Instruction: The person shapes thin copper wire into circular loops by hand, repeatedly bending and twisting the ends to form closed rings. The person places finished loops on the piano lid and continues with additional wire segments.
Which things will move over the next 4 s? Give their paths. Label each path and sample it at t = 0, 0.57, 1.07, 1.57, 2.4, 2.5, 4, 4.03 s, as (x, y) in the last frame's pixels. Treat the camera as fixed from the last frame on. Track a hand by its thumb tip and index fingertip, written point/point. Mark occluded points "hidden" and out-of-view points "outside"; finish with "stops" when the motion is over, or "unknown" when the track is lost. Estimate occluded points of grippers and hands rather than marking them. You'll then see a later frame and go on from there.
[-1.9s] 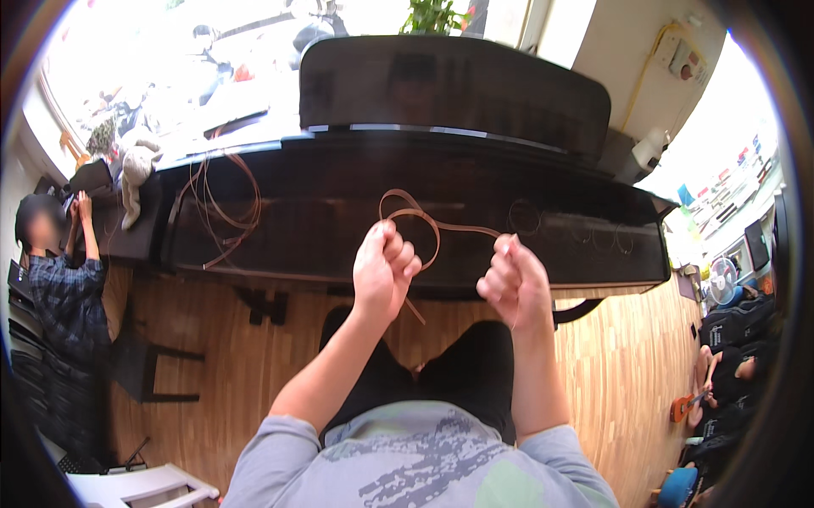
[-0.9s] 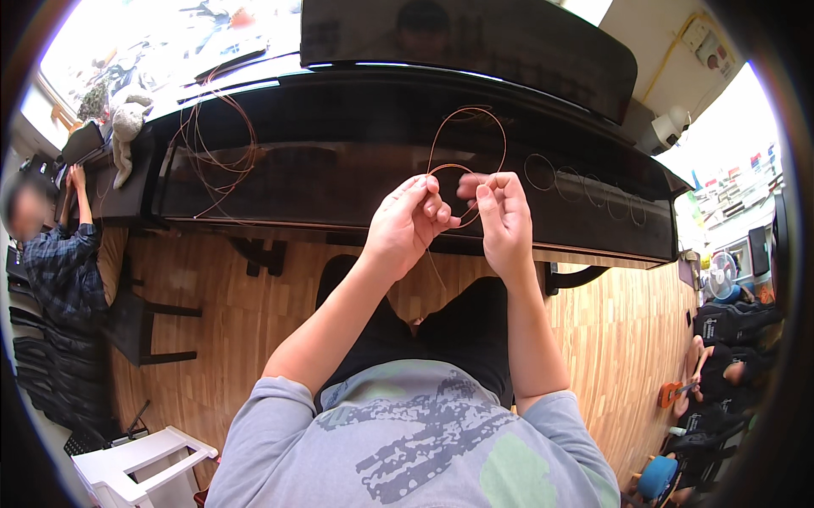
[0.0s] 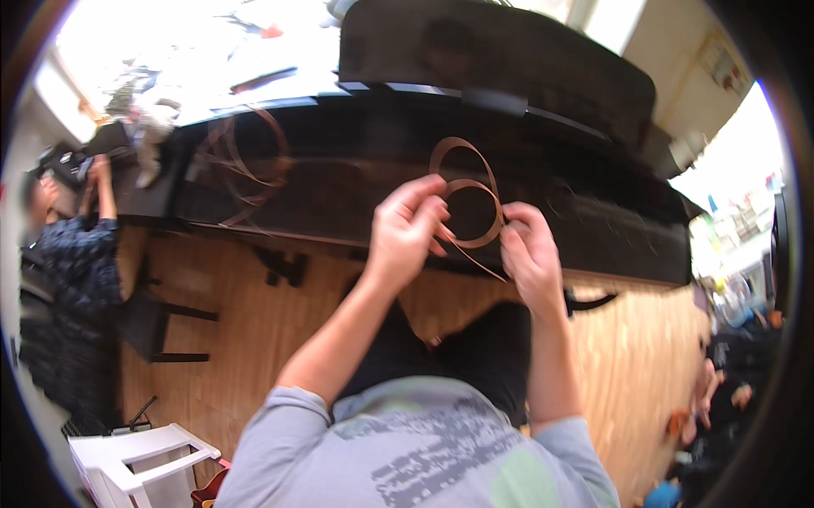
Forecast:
thin copper wire: (469, 207) (456, 207) (465, 216) (466, 219) (431, 205) (421, 202) (476, 223) (469, 220)
left hand: (440, 202)/(442, 184) (424, 194)/(432, 186) (433, 202)/(440, 192) (435, 204)/(440, 193) (403, 186)/(415, 178) (391, 183)/(402, 174) (442, 201)/(454, 195) (440, 200)/(451, 193)
right hand: (509, 230)/(502, 224) (559, 220)/(552, 229) (566, 208)/(556, 209) (568, 212)/(558, 212) (480, 249)/(476, 242) (485, 249)/(480, 249) (493, 256)/(494, 232) (496, 255)/(500, 226)

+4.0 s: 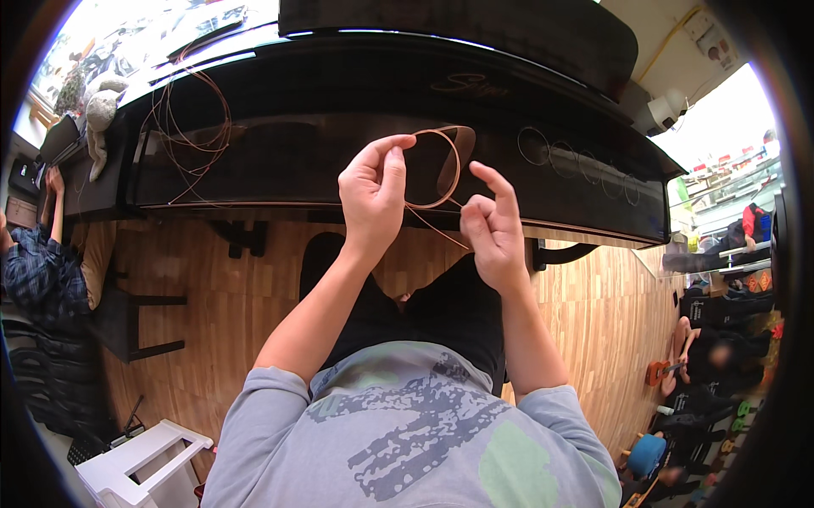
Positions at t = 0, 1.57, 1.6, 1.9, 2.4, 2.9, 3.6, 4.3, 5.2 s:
thin copper wire: (432, 169) (436, 192) (427, 196) (424, 201) (455, 204) (437, 220) (433, 233) (427, 238) (420, 187)
left hand: (397, 148)/(410, 140) (408, 218)/(405, 191) (408, 217)/(405, 189) (406, 244)/(401, 212) (441, 236)/(446, 228) (426, 224)/(427, 256) (420, 221)/(414, 213) (424, 236)/(420, 228) (436, 218)/(435, 212)
right hand: (466, 207)/(468, 175) (431, 225)/(424, 227) (430, 226)/(423, 228) (427, 228)/(425, 214) (460, 228)/(454, 216) (459, 214)/(453, 198) (455, 221)/(449, 223) (435, 241)/(442, 234) (455, 214)/(452, 189)

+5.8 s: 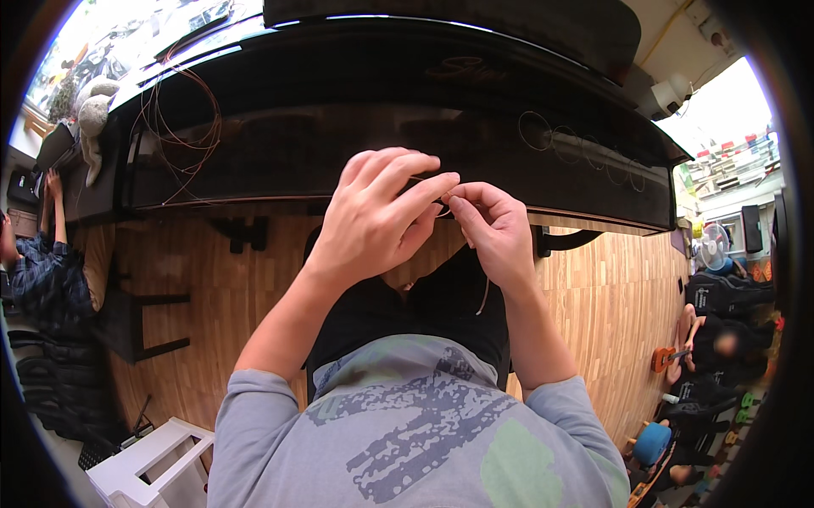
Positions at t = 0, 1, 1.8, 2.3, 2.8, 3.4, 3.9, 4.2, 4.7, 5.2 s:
thin copper wire: (440, 206) (440, 196) (442, 188) (444, 193) (437, 184) (445, 191) (442, 185) (445, 191) (434, 188) (441, 190)
left hand: (432, 199)/(446, 178) (426, 167)/(423, 182) (414, 160)/(422, 175) (421, 170)/(422, 188) (399, 154)/(413, 169) (412, 176)/(415, 185) (429, 196)/(420, 157) (431, 203)/(433, 167) (427, 194)/(418, 161) (424, 192)/(425, 166)
right hand: (455, 199)/(446, 196) (461, 192)/(465, 180) (476, 177)/(476, 176) (498, 156)/(493, 159) (466, 188)/(463, 181) (501, 182)/(492, 189) (490, 185)/(488, 194) (499, 172)/(500, 182) (489, 179)/(487, 172) (489, 177)/(497, 165)

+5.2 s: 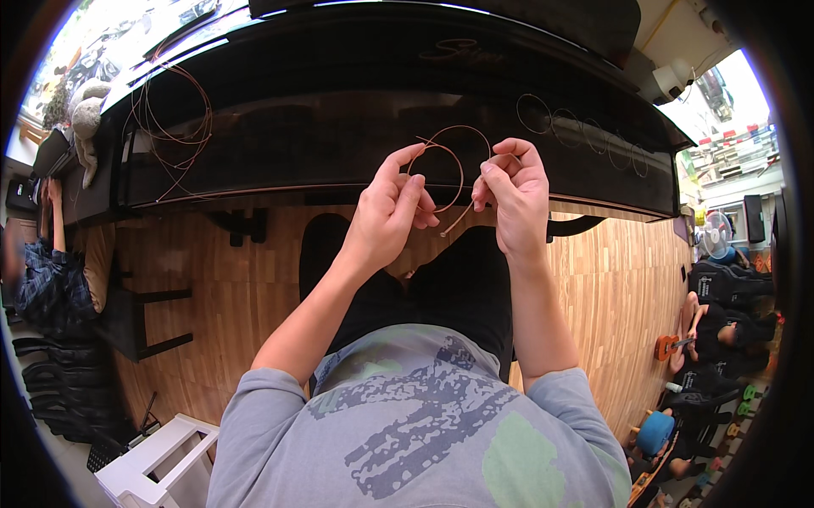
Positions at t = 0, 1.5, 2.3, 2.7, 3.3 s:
thin copper wire: (438, 175) (421, 164) (445, 176) (445, 182) (434, 183)
left hand: (419, 178)/(420, 151) (386, 157)/(391, 138) (421, 184)/(416, 150) (424, 185)/(422, 159) (405, 170)/(410, 155)
right hand: (487, 161)/(495, 149) (480, 181)/(467, 182) (497, 164)/(490, 171) (477, 169)/(479, 178) (498, 170)/(494, 182)

